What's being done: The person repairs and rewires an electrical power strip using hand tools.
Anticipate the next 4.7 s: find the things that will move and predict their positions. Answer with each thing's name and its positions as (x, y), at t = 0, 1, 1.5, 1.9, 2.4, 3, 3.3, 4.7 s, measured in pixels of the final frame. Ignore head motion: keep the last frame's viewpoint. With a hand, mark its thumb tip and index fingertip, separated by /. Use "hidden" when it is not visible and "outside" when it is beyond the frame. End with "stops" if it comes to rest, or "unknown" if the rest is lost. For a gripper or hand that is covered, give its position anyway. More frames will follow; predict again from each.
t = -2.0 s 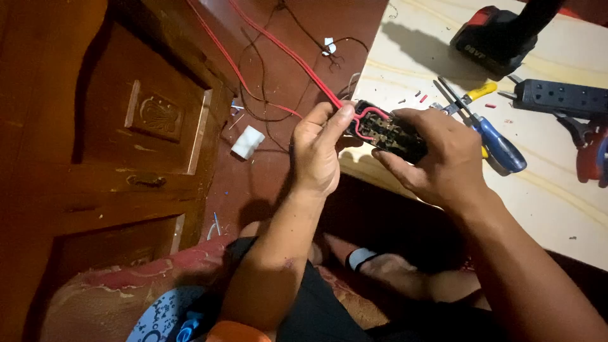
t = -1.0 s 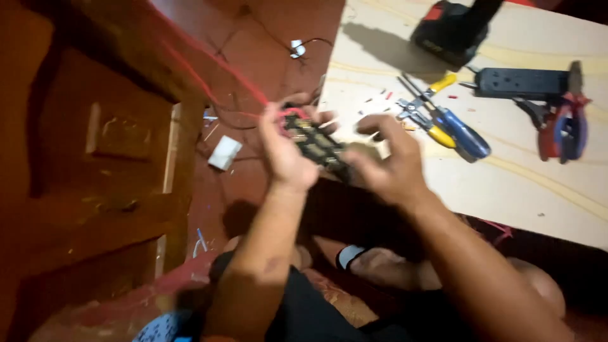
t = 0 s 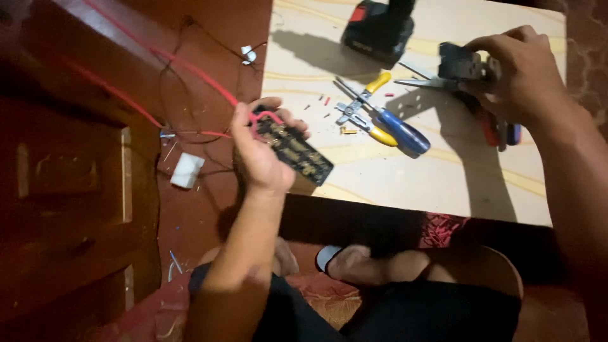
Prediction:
open power strip base with red cord: (293, 147) (262, 156) (255, 158) (259, 156) (257, 153) (252, 149) (255, 156) (247, 160)
black power strip cover: (470, 65) (223, 172) (225, 169) (225, 171) (282, 128) (227, 174) (214, 174) (203, 124)
left hand: (238, 107)/(276, 104) (193, 140)/(250, 106) (185, 149)/(246, 107) (192, 134)/(248, 109) (168, 125)/(224, 107) (173, 127)/(232, 104) (172, 133)/(234, 106) (195, 147)/(220, 141)
right hand: (470, 87)/(474, 50) (284, 184)/(273, 135) (283, 184)/(275, 139) (282, 185)/(276, 140) (308, 157)/(320, 108) (283, 184)/(287, 143) (274, 185)/(276, 144) (257, 175)/(254, 139)

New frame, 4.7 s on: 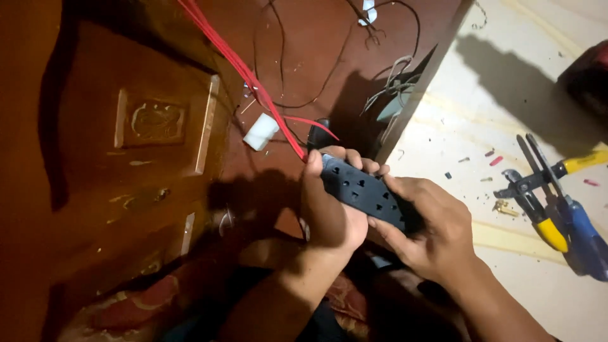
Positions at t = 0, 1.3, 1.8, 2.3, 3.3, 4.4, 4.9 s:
open power strip base with red cord: (369, 199) (356, 208) (352, 201) (357, 207) stops
black power strip cover: (371, 195) (359, 205) (354, 199) (361, 205) stops
left hand: (310, 157)/(341, 157) (314, 181)/(336, 175) (305, 166)/(329, 165) (313, 176)/(336, 171) (305, 170)/(331, 171) (310, 168)/(333, 173) (312, 166)/(333, 171)
right hand: (374, 222)/(390, 182) (363, 223)/(378, 184) (368, 226)/(385, 186) (368, 235)/(386, 190) (364, 228)/(379, 193) (367, 232)/(383, 196) (367, 231)/(383, 196)

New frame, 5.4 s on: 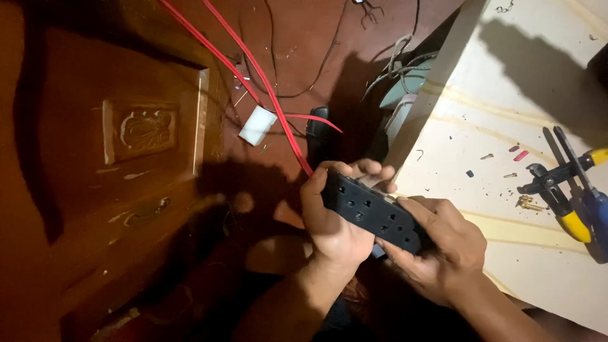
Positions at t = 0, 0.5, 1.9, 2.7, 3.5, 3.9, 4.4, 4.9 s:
open power strip base with red cord: (371, 216) (370, 215) (383, 211) (387, 213) (383, 215) (378, 215) (378, 216) (380, 209)
black power strip cover: (373, 212) (374, 211) (388, 211) (395, 214) (392, 216) (385, 215) (387, 214) (422, 222)
left hand: (319, 170)/(346, 171) (315, 165)/(343, 170) (325, 168)/(354, 168) (324, 167)/(357, 171) (319, 175)/(355, 172) (309, 174)/(349, 172) (315, 170)/(350, 173) (321, 164)/(366, 166)
right hand: (382, 237)/(400, 199) (382, 235)/(403, 195) (392, 233)/(414, 193) (396, 236)/(424, 197) (396, 238)/(421, 201) (392, 241)/(410, 204) (394, 244)/(418, 205) (421, 247)/(458, 222)

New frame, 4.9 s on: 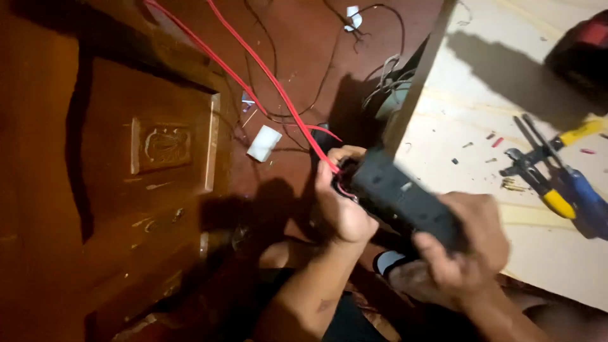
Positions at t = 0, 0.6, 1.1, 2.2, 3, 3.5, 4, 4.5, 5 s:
open power strip base with red cord: (372, 198) (403, 211) (402, 211) (428, 219) (425, 205) (426, 204) (422, 203) stops
black power strip cover: (407, 201) (488, 163) stops
black-handled scissors: outside outside outside outside (460, 211) (447, 202) (442, 200) (440, 199) (436, 198)
left hand: (319, 161)/(357, 159) (340, 163)/(388, 172) (342, 152)/(394, 168) (381, 156)/(427, 178) (387, 156)/(428, 166) (396, 162)/(432, 172) (395, 159)/(431, 173) stops
right hand: (412, 229)/(441, 202) (576, 198)/(599, 186) (596, 173)/outside outside (462, 238)/(463, 203) (453, 230)/(455, 206) (450, 227)/(450, 203) (448, 233)/(446, 190) (443, 235)/(444, 190)

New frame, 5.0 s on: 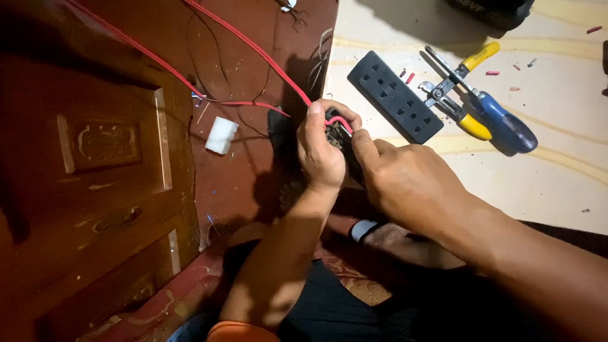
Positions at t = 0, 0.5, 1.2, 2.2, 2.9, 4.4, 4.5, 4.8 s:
open power strip base with red cord: (344, 145) (343, 146) (338, 146) (342, 147) (346, 150) (344, 142) (344, 140) (345, 131)
black-handled scissors: (358, 140) (361, 140) (362, 156) (361, 150) (377, 145) (513, 80) (510, 80) (531, 107)
left hand: (312, 106)/(350, 119) (303, 107)/(347, 118) (294, 103)/(336, 113) (297, 101)/(338, 115) (297, 101)/(338, 112) (284, 96)/(326, 102) (282, 95)/(323, 100) (279, 95)/(321, 92)
right hand: (370, 171)/(363, 131) (364, 164)/(370, 152) (364, 177)/(368, 164) (377, 182)/(379, 168) (383, 178)/(389, 162) (509, 94)/(517, 76) (507, 95)/(519, 72) (401, 140)/(412, 102)

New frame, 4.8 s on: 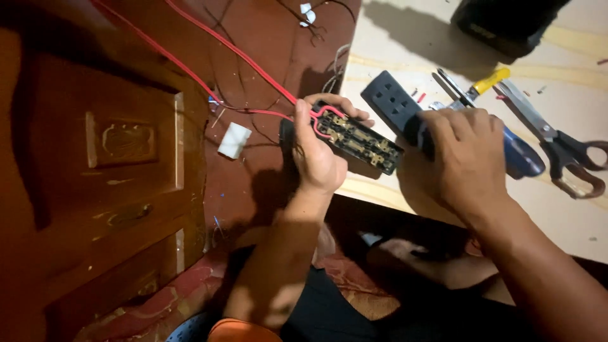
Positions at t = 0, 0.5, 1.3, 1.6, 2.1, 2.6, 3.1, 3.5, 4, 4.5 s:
open power strip base with red cord: (357, 140) (342, 138) (331, 142) (325, 143) (326, 148) (317, 144) (317, 146) (320, 146) (322, 148) (322, 151)
black power strip cover: (403, 115) (352, 128) (329, 138) (321, 138) (318, 134) (306, 127) (304, 131) (308, 131) (312, 131) (313, 134)
left hand: (296, 103)/(336, 102) (281, 102)/(329, 94) (273, 124)/(321, 102) (272, 116)/(311, 117) (273, 124)/(305, 120) (271, 122)/(301, 120) (268, 124)/(304, 120) (274, 124)/(302, 122) (276, 125)/(303, 122) (253, 134)/(298, 126)
right hand: (411, 152)/(423, 116) (378, 163)/(383, 127) (351, 175)/(351, 141) (343, 173)/(350, 141) (344, 169)/(348, 129) (339, 167)/(346, 130) (339, 167)/(344, 128) (340, 168)/(345, 131) (341, 168)/(348, 132) (337, 171)/(344, 133)

